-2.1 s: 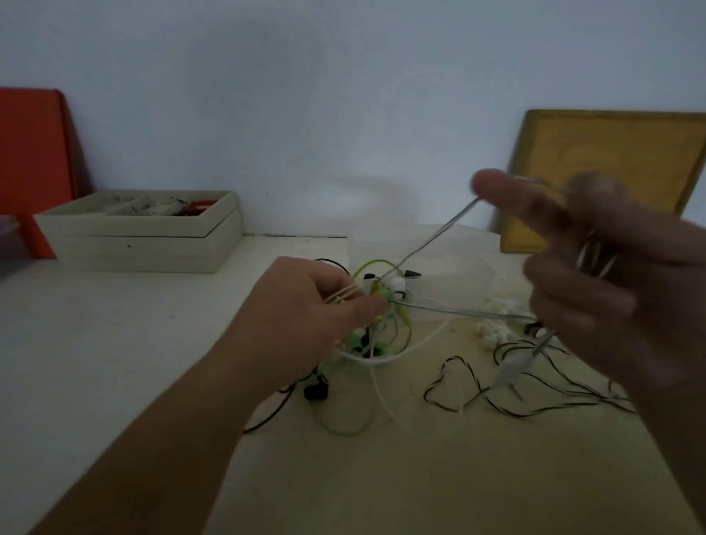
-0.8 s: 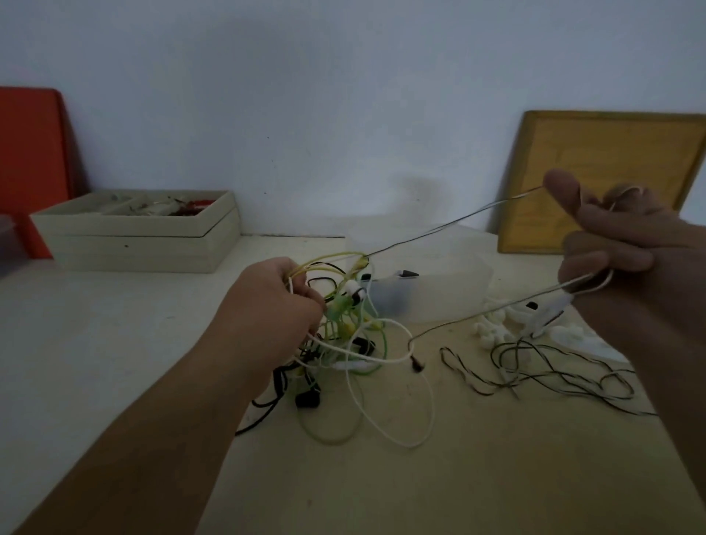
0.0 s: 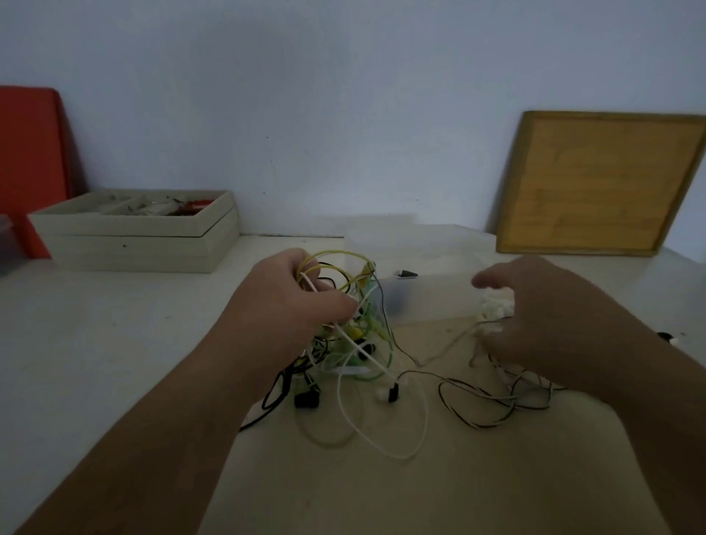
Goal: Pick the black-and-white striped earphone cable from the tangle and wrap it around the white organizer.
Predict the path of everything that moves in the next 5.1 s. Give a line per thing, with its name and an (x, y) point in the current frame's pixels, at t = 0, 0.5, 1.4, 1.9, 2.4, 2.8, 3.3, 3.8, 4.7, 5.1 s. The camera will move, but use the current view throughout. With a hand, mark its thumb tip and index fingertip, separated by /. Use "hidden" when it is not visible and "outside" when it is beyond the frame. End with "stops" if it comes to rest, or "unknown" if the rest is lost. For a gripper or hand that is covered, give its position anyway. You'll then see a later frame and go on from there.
black-and-white striped earphones: (502, 381) (465, 415) (454, 389) (461, 396) (461, 396) (465, 398) (459, 397) (465, 393) (475, 392) (474, 393)
tangle of green, yellow, white and black earphones: (344, 340) (361, 351) (367, 350) (370, 351) (376, 356) stops
left hand: (370, 302)/(325, 287) (376, 318)/(353, 305) (348, 296)/(347, 302) (396, 303)/(351, 299) (404, 321)/(371, 290) (393, 313)/(370, 281) (399, 312)/(377, 293) (388, 302)/(380, 289) (402, 313)/(391, 282) (389, 320)/(390, 283)
right hand: (477, 331)/(459, 280) (379, 319)/(383, 311) (393, 341)/(397, 327) (398, 321)/(436, 318) (406, 314)/(442, 311) (405, 312)/(452, 305) (402, 316)/(424, 315) (423, 310)/(427, 311) (412, 309)/(435, 312) (405, 322)/(429, 320)

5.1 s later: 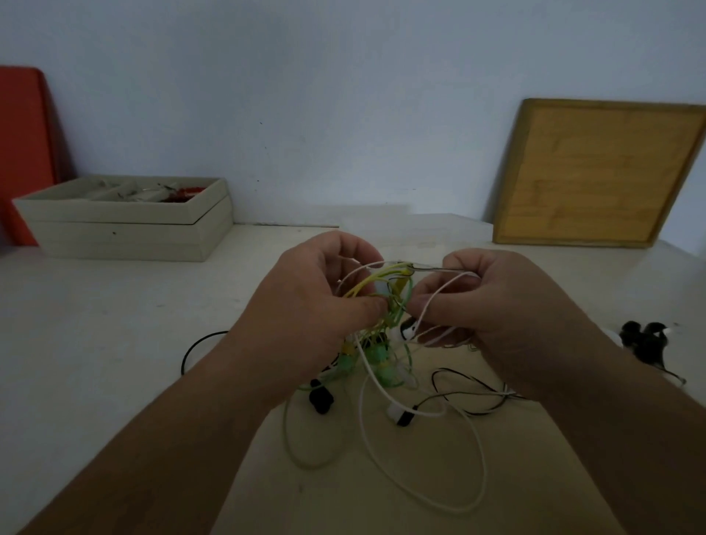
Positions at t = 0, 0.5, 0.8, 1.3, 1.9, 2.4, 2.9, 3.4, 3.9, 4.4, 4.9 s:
black-and-white striped earphones: (469, 381) (499, 365) (505, 364) (507, 357) (491, 363) (489, 355) (481, 366) (485, 366) (498, 362) (505, 349) (476, 362)
tangle of green, yellow, white and black earphones: (373, 344) (384, 343) (380, 349) (391, 352) (379, 352) (380, 350) (378, 353) (372, 363) (363, 351) (367, 330) (379, 347)
left hand: (384, 308)/(385, 270) (344, 322)/(377, 315) (357, 289)/(379, 301) (420, 323)/(368, 333) (372, 247)/(370, 287) (398, 239)/(363, 279) (377, 254)/(363, 294) (323, 232)/(314, 263) (272, 201)/(303, 256) (247, 216)/(259, 280) (416, 316)/(418, 260)
right hand: (400, 310)/(424, 307) (471, 245)/(470, 265) (466, 253)/(500, 259) (503, 245)/(505, 245) (460, 268)/(477, 263) (454, 252)/(466, 256) (463, 249)/(473, 254) (472, 240)/(423, 231) (425, 281)/(422, 273) (543, 183)/(553, 187) (469, 279)/(463, 274)

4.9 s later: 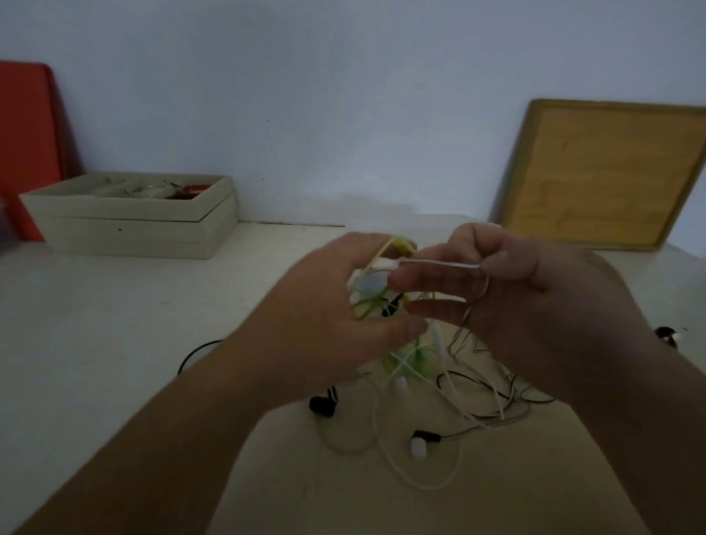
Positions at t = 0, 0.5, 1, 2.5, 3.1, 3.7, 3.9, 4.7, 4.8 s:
black-and-white striped earphones: (485, 364) (502, 355) (499, 372) (490, 389) (493, 384) (495, 367) (497, 373) (465, 373) (466, 374)
tangle of green, yellow, white and black earphones: (386, 347) (372, 350) (370, 350) (390, 350) (383, 352) (369, 353) stops
left hand: (424, 317)/(426, 261) (400, 314)/(401, 301) (385, 280)/(397, 287) (412, 275)/(418, 301) (420, 310)/(406, 300) (391, 288)/(400, 291) (394, 295)/(391, 300) (413, 303)/(368, 284) (401, 298)/(363, 275)
right hand: (479, 280)/(473, 275) (570, 231)/(553, 236) (421, 315)/(436, 323) (417, 330)/(407, 299) (426, 306)/(431, 307) (440, 250)/(428, 271) (413, 302)/(426, 304) (433, 258)/(424, 277) (432, 263)/(427, 282)

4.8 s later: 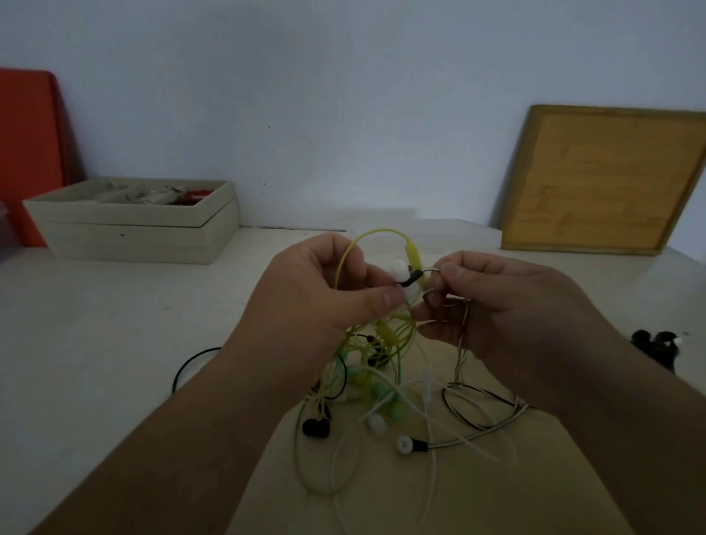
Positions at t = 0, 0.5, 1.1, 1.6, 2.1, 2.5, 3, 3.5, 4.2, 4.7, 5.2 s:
black-and-white striped earphones: (469, 381) (522, 373) (512, 394) (525, 418) (555, 378) (534, 399) (520, 403) (555, 382) (572, 372) (555, 376) (566, 379)
tangle of green, yellow, white and black earphones: (366, 359) (323, 350) (339, 362) (315, 355) (316, 361) (317, 371) (300, 339) stops
left hand: (404, 305)/(365, 282) (277, 299)/(291, 273) (346, 305)/(383, 242) (435, 399)/(409, 380) (359, 396)/(336, 381) (442, 375)/(377, 363) (467, 369)/(445, 376) (544, 315)/(546, 323) (549, 403)/(559, 389) (437, 266)/(452, 315) (537, 306)/(530, 317)
right hand: (434, 270)/(429, 288) (471, 321)/(486, 315) (482, 398)/(473, 375) (471, 407)/(485, 406) (521, 277)/(523, 286) (500, 327)/(496, 330) (471, 327)/(465, 327) (537, 250)/(536, 254) (528, 265)/(531, 267) (547, 270)/(539, 287) (525, 292)/(497, 274)

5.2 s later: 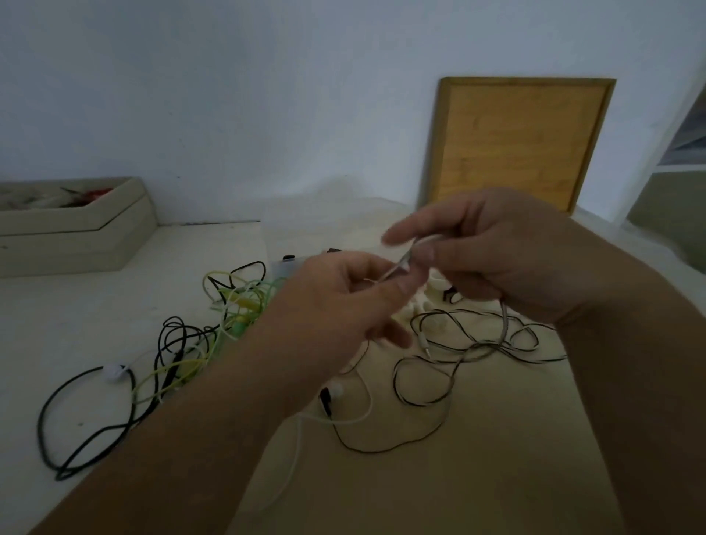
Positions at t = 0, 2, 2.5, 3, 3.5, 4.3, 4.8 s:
black-and-white striped earphones: (452, 342) (486, 316) (445, 311) (414, 308) (414, 296) (384, 278) (392, 260)
white cable organizer: (414, 307) (415, 300) (352, 290) (369, 291) (370, 305) (374, 296) (394, 283)
left hand: (419, 274)/(420, 286) (406, 303)/(423, 287) (372, 310)/(373, 262) (385, 318)/(382, 262) (377, 334)/(395, 268) (381, 315)/(401, 230) (393, 296)/(388, 262)
right hand: (416, 262)/(387, 247) (492, 186)/(467, 211) (406, 250)/(394, 283) (401, 230)/(379, 259) (434, 165)/(399, 179) (393, 185)/(364, 177) (416, 169)/(387, 159)

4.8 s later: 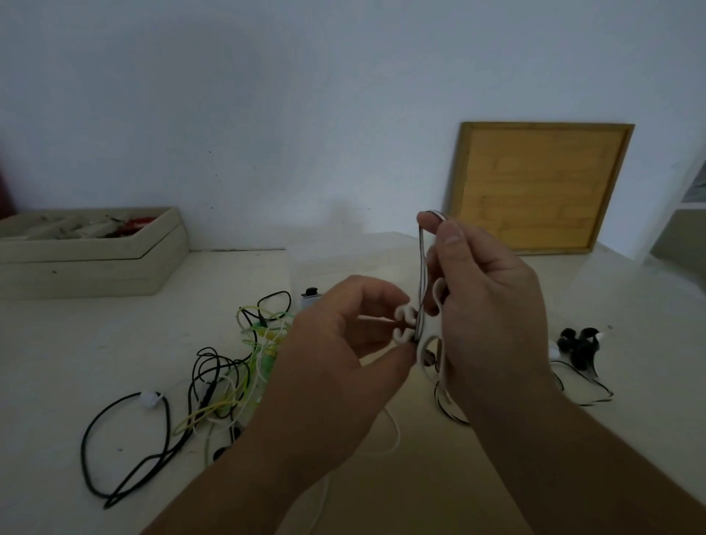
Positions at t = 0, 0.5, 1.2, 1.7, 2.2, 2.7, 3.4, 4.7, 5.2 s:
black-and-white striped earphones: (422, 309) (431, 312) (445, 315) (444, 328) (457, 338) (384, 306) (349, 285) (356, 291) (411, 326)
white cable organizer: (425, 331) (434, 334) (437, 345) (443, 349) (449, 367) (385, 284) (310, 264) (339, 274) (373, 314)
left hand: (423, 344)/(420, 311) (422, 340)/(426, 318) (429, 353)/(444, 332) (430, 366)/(447, 340) (437, 375)/(455, 363) (380, 291)/(383, 277) (306, 272)/(305, 253) (331, 285)/(332, 264) (362, 317)/(378, 305)
right hand: (447, 224)/(419, 214) (462, 225)/(430, 219) (467, 228)/(450, 244) (443, 260)/(439, 281) (453, 265)/(475, 286) (384, 323)/(389, 352) (385, 310)/(396, 341) (366, 304)/(363, 346) (406, 297)/(411, 326)

